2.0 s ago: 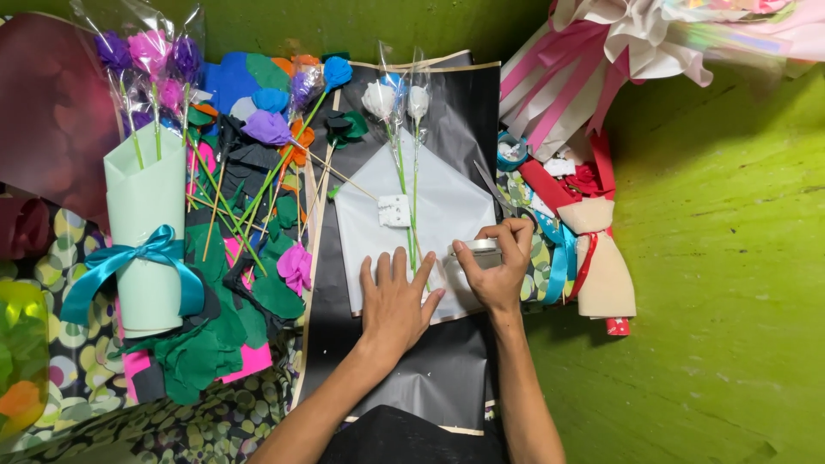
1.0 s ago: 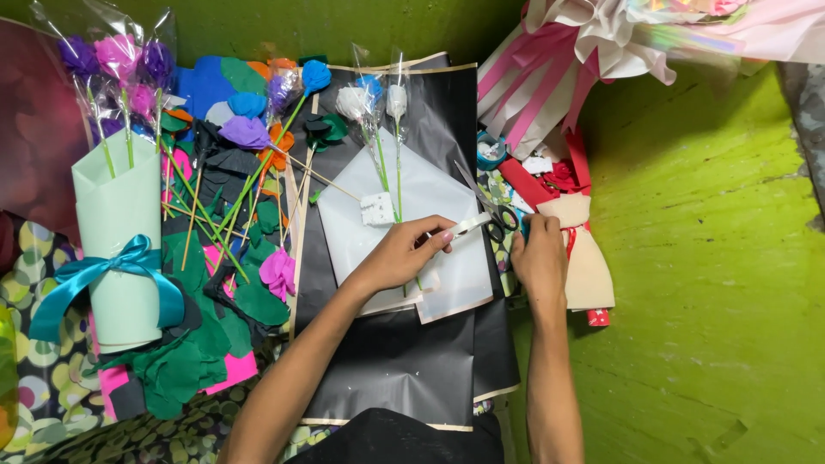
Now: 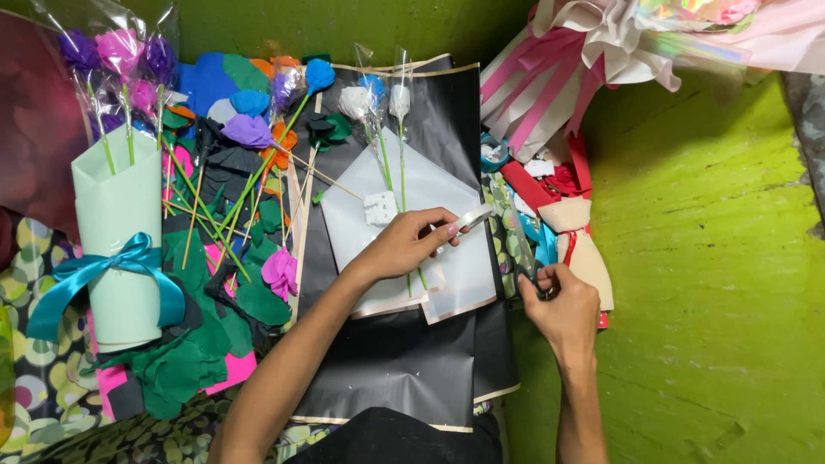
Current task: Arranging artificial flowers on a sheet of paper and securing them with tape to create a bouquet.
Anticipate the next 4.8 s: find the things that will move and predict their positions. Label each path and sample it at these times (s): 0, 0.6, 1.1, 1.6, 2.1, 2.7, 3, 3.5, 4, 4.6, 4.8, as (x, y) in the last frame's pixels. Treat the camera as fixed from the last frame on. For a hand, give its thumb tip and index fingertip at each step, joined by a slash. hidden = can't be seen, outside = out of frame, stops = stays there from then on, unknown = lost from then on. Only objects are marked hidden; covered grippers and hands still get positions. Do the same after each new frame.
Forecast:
roll of clear tape: (473, 218) (475, 228) (453, 209) (425, 200) (444, 215) (450, 212) (448, 215) (469, 236) (460, 247) stops
black-handled scissors: (531, 268) (460, 296) (473, 290) (482, 261) (457, 224) stops
left hand: (455, 225)/(461, 235) (461, 235)/(466, 247) (433, 217)/(444, 228) (404, 208)/(416, 218) (423, 215)/(437, 227) (418, 234)/(434, 237) (413, 234)/(418, 239) (403, 256)/(398, 265) (410, 258)/(402, 267) (403, 263)/(394, 258) (391, 266)/(391, 261)
right hand: (522, 281)/(540, 283) (459, 318)/(486, 325) (472, 308)/(492, 315) (491, 283)/(503, 276) (471, 217)/(481, 166) (483, 189)/(470, 203) (476, 193)/(471, 209) (445, 233)/(478, 232) (442, 239)/(467, 240) (444, 244)/(462, 219) (442, 245)/(471, 217)

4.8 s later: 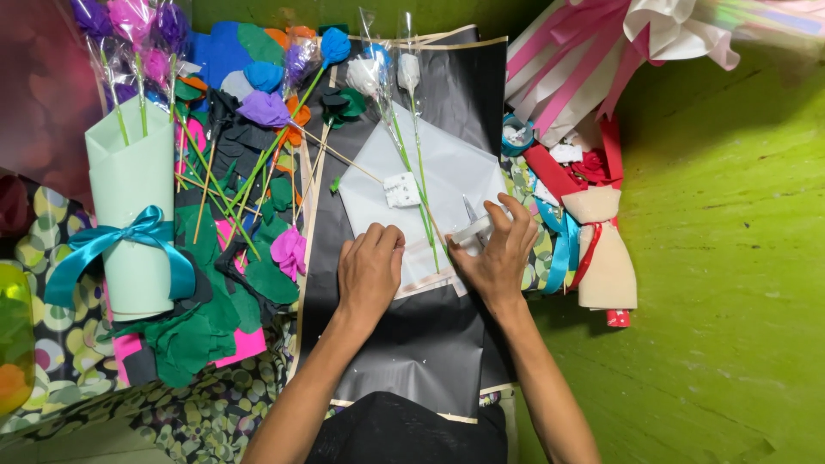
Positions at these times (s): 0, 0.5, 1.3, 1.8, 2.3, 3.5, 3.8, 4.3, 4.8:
roll of clear tape: (472, 232) (474, 235) (478, 233) (481, 228) (484, 223) (470, 223) (479, 210) stops
black-handled scissors: (469, 210) (469, 210) (469, 210) (469, 210) (469, 210) (469, 210) (469, 210) (491, 259) (508, 288)
left hand: (400, 252)/(400, 246) (407, 256)/(429, 249) (431, 261)/(444, 242) (432, 259)/(447, 238) (433, 260)/(445, 240) (469, 239)/(476, 216) (462, 225)/(470, 223) (456, 225)/(468, 224) (454, 222)/(465, 223)
right hand: (453, 232)/(486, 204) (453, 233)/(491, 210) (453, 235)/(494, 210) (447, 250)/(497, 214) (453, 231)/(501, 207) (478, 214)/(483, 211) (516, 239)/(522, 234) (491, 285)/(505, 275) (511, 315)/(532, 317)

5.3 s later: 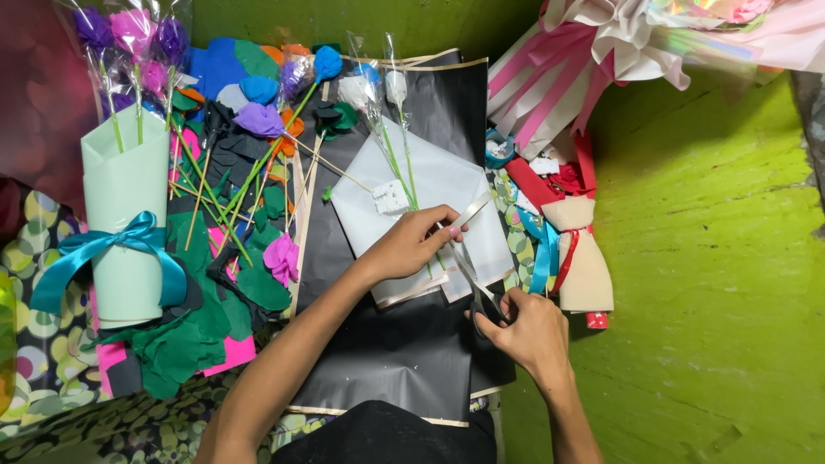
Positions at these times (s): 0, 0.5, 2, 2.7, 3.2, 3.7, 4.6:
roll of clear tape: (473, 210) (471, 219) (417, 195) (540, 211) (534, 205) stops
black-handled scissors: (476, 287) (468, 283) (536, 217) stops
left hand: (454, 228)/(461, 234) (449, 225)/(457, 236) (395, 221)/(406, 215) (399, 216)/(388, 165) (364, 183)/(361, 170) (328, 189)/(314, 184) (335, 198)/(321, 205)
right hand: (477, 321)/(508, 324) (470, 303)/(491, 309) (527, 237)/(542, 224) (555, 205)/(568, 197) (428, 188)/(446, 176) (402, 194)/(418, 192) (434, 190)/(443, 184)

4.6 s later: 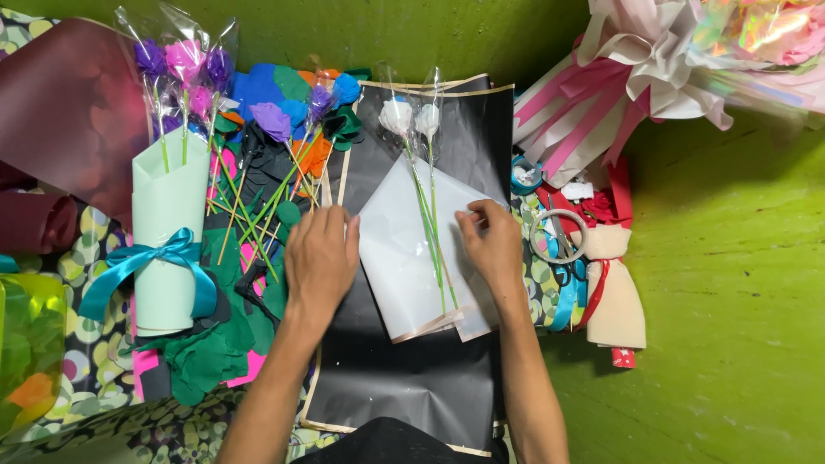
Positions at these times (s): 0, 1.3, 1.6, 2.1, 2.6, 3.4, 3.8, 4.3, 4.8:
white and blue flowers in white wrapping paper: (429, 231) (437, 228) (438, 226) (437, 226) (437, 226) (443, 226) (448, 226) stops
small white dotted card on a stick: hidden (335, 178) (333, 182) (351, 195) stops
left hand: (360, 220)/(346, 226) (373, 215)/(355, 189) (366, 211)/(368, 183) (345, 200)/(334, 201) (336, 201)/(326, 186) (399, 199)/(386, 196) (448, 201)/(432, 187) (450, 199)/(452, 180) (457, 210)/(451, 181)
right hand: (459, 215)/(468, 208) (403, 259)/(415, 225) (404, 256)/(415, 225) (404, 257)/(415, 224) (412, 251)/(415, 223) (421, 250)/(418, 239) (436, 238)/(423, 248) (447, 238)/(445, 223) (475, 228)/(467, 224)

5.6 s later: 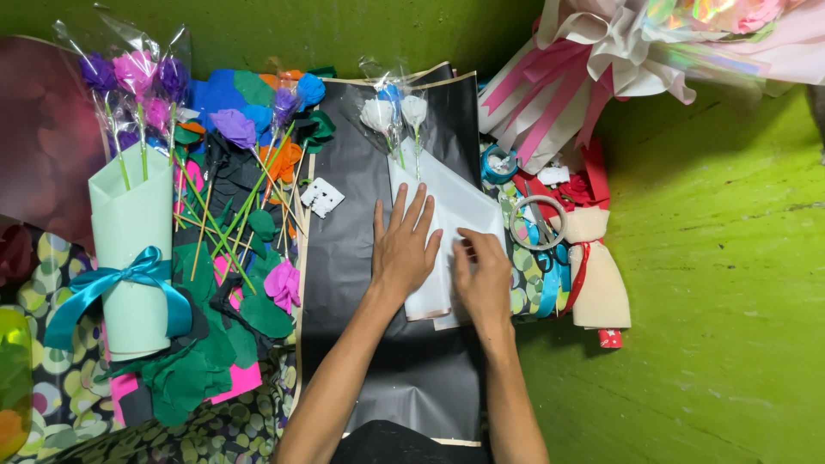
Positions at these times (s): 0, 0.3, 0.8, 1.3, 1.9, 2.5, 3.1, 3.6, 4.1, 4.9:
white and blue flowers in white wrapping paper: (428, 223) (430, 222) (431, 222) (420, 219) (417, 219) (422, 222) (421, 217) (421, 216) (422, 214) (424, 202)
left hand: (441, 228)/(433, 199) (444, 230)/(431, 199) (443, 231)/(433, 198) (416, 226)/(429, 217) (419, 213)/(402, 209) (412, 207)/(403, 215) (414, 231)/(407, 229) (412, 227)/(392, 211) (404, 231)/(402, 211) (392, 238)/(404, 213)
right hand: (458, 245)/(459, 228) (490, 249)/(503, 241) (479, 256)/(489, 231) (421, 244)/(437, 222) (446, 253)/(463, 232) (426, 246)/(441, 244) (419, 245)/(451, 229) (423, 240)/(456, 214) (411, 245)/(448, 211) (386, 296)/(411, 235)

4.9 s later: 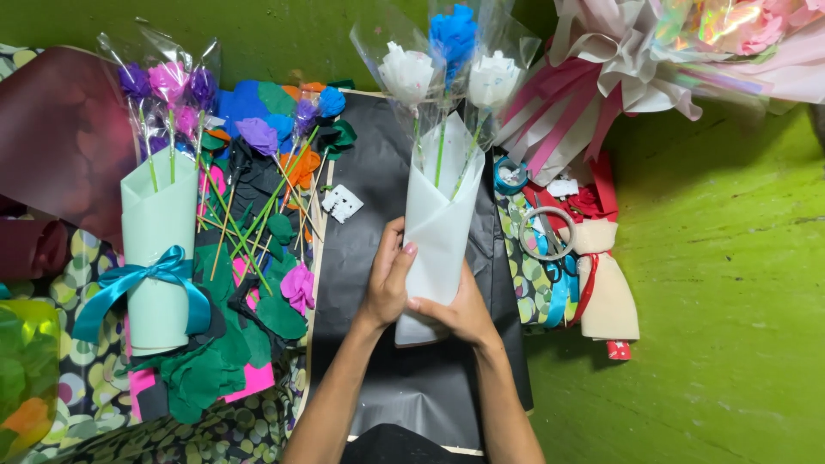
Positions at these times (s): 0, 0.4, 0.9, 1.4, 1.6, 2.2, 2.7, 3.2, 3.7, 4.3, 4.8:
white and blue flowers in white wrapping paper: (440, 210) (448, 206) (445, 205) (452, 194) (455, 195) (458, 190) (427, 190) (424, 190) (410, 188) (418, 170) (389, 160)
left hand: (409, 244)/(420, 220) (410, 231)/(416, 219) (406, 220)/(417, 218) (404, 242)/(404, 249) (401, 244)/(404, 249) (408, 243)/(411, 230) (471, 256)/(374, 185) (450, 235)/(406, 186) (438, 205)/(404, 186) (450, 236)/(429, 203) (440, 216)/(426, 186)
right hand: (401, 300)/(426, 242) (395, 301)/(419, 264) (414, 298)/(413, 252) (399, 288)/(417, 243) (414, 292)/(423, 237) (416, 284)/(426, 231) (395, 307)/(406, 247) (388, 324)/(399, 250) (398, 321)/(386, 288) (394, 315)/(387, 280) (481, 247)/(434, 224)

